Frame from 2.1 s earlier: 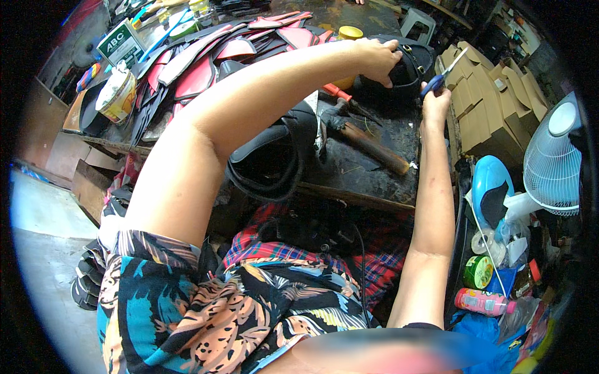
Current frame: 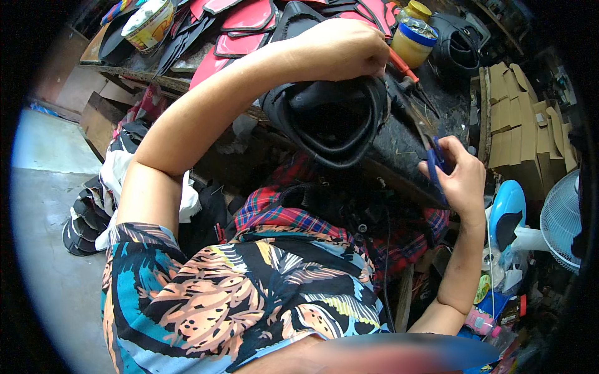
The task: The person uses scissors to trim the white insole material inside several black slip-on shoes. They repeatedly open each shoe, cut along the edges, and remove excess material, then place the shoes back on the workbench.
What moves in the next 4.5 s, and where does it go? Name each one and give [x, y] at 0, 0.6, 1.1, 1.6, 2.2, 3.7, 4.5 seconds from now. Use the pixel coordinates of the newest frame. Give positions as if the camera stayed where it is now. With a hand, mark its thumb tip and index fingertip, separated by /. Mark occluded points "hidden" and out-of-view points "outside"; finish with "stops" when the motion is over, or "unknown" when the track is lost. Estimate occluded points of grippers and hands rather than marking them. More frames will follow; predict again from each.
blue-handled scissors: [420, 131] [414, 130] [414, 129] [411, 128] [409, 110] [422, 76] [384, 83]
left hand: [377, 72]/[373, 61] [384, 58]/[379, 48] [353, 54]/[368, 44] [378, 68]/[377, 60] [358, 53]/[360, 49] [225, 51]/[217, 29] [301, 92]/[299, 84]
right hand: [420, 162]/[439, 147] [419, 161]/[435, 155] [422, 163]/[437, 152] [420, 167]/[433, 164] [416, 144]/[438, 140] [442, 117]/[454, 100] [451, 97]/[432, 59]

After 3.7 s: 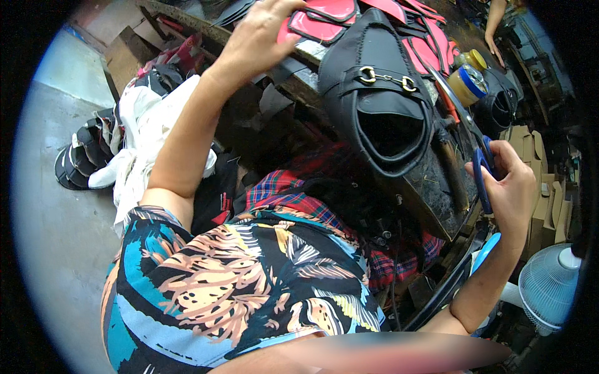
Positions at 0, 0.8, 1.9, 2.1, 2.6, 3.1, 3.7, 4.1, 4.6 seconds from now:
blue-handled scissors: [467, 123] [441, 119] [423, 124] [428, 128] [525, 156] [534, 198] [539, 234] [456, 179] [468, 191]
black loafer upper with buckle: [379, 93] [379, 93] [379, 93] [379, 93] [397, 79] [430, 38] [457, 82] [410, 118] [407, 136]
left hand: [300, 30]/[302, 6] [361, 98]/[362, 89] [362, 103]/[359, 96] [363, 117]/[364, 103] [383, 145]/[395, 144] [387, 45]/[390, 13] outside [397, 19]/[405, 3] [431, 123]/[449, 124]
right hand: [472, 164]/[486, 153] [490, 152]/[489, 118] [473, 168]/[475, 135] [475, 169]/[480, 139] [524, 207]/[545, 186] [511, 231]/[533, 218] [502, 247]/[524, 234] [453, 215]/[469, 204] [473, 229]/[488, 221]

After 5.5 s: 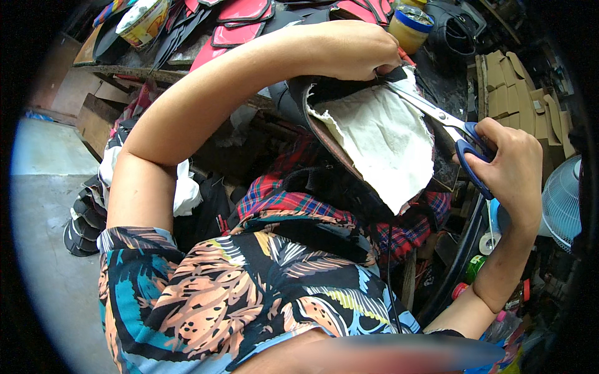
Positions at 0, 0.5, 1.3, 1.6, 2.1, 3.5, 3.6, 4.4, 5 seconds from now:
blue-handled scissors: [443, 117] [443, 117] [439, 112] [435, 102] [419, 114] [394, 96] [390, 100] [425, 110] [461, 114]
black loafer upper with buckle: [360, 98] [360, 100] [347, 97] [360, 49] [372, 63] [367, 56] [364, 57] [363, 64] [354, 52]
left hand: [366, 72]/[372, 65] [372, 72]/[373, 63] [297, 17]/[309, 22] outside [337, 95]/[344, 94] [329, 74]/[343, 66] [327, 74]/[342, 68] [335, 42]/[337, 29] [326, 86]/[340, 76]
right hand: [470, 153]/[482, 137] [464, 154]/[481, 136] [468, 159]/[483, 135] [465, 155]/[479, 131] [441, 149]/[458, 135] [440, 122]/[450, 96] [432, 127]/[444, 104] [452, 147]/[473, 126] [457, 141]/[468, 129]

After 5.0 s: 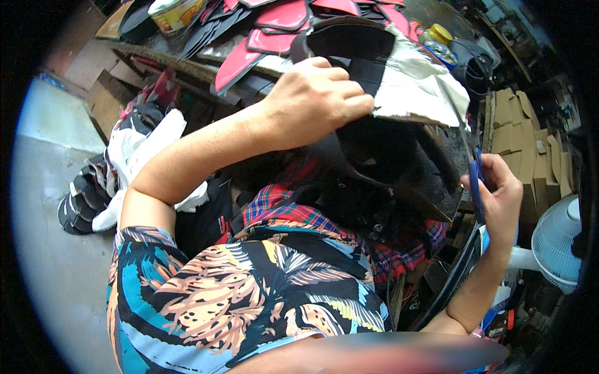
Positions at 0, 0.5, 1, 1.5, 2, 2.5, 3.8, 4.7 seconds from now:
blue-handled scissors: [469, 150] [469, 143] [473, 153] [473, 149] [468, 145] [471, 144] [435, 157] [445, 156]
black loafer upper with buckle: [379, 79] [470, 50] [468, 57] [459, 72] [469, 66] [469, 65] [479, 60] [479, 60]
left hand: [349, 108]/[363, 100] outside [461, 23]/[453, 27] [469, 71]/[476, 75] [473, 59]/[470, 52] [457, 85]/[479, 63] [372, 79]/[391, 75] [382, 84]/[381, 78]
right hand: [462, 175]/[473, 165] [438, 161]/[436, 147] [443, 157]/[440, 145] [443, 154]/[439, 143] [437, 151]/[435, 144] [439, 150]/[436, 143] [440, 192]/[458, 176] [454, 187]/[471, 179]

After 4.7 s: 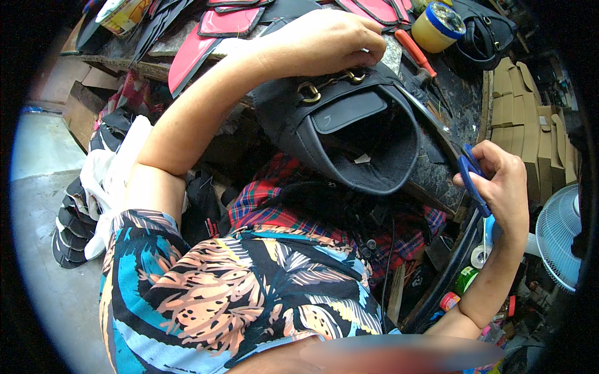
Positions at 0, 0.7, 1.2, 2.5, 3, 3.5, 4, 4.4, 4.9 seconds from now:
blue-handled scissors: [446, 138] [445, 108] [428, 96] [455, 110] [420, 122] [429, 125] [440, 124] [413, 136] [418, 91]
left hand: [373, 61]/[371, 54] [365, 62]/[383, 56] [362, 59]/[368, 55] [331, 88]/[328, 62] [338, 98]/[339, 91] [342, 96]/[344, 90] [343, 107]/[343, 97] [340, 103]/[339, 95] [334, 101]/[331, 85]
right hand: [456, 174]/[474, 164] [463, 153]/[480, 137] [452, 140]/[477, 124] [483, 160]/[495, 131] [476, 168]/[478, 127] [486, 170]/[488, 127] [497, 170]/[498, 124] [472, 183]/[472, 153] [481, 129]/[481, 93]

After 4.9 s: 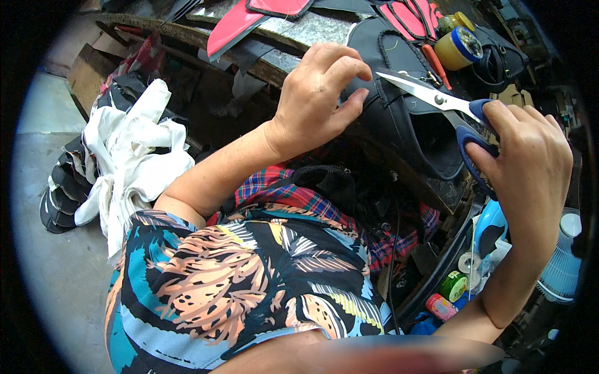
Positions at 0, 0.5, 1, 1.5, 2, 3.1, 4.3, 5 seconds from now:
blue-handled scissors: [441, 100] [551, 98] [452, 139] [453, 137] [448, 119] [430, 105] [434, 118] [401, 95]
black loafer upper with buckle: [404, 98] [454, 78] [385, 74] [377, 79] [379, 77] [376, 77] [406, 52] [406, 47]
left hand: [363, 94]/[365, 79] [417, 96]/[423, 63] [362, 7]/[344, 2] [396, 79]/[411, 71] [414, 61]/[410, 55] [398, 52]/[404, 50] [365, 62]/[370, 57] [368, 46]/[379, 42]
right hand: [491, 143]/[497, 112] [548, 166]/[567, 140] [460, 168]/[476, 157] [463, 172]/[479, 163] [458, 156]/[473, 143] [446, 140]/[460, 130] [443, 154]/[459, 144] [410, 132]/[431, 125]

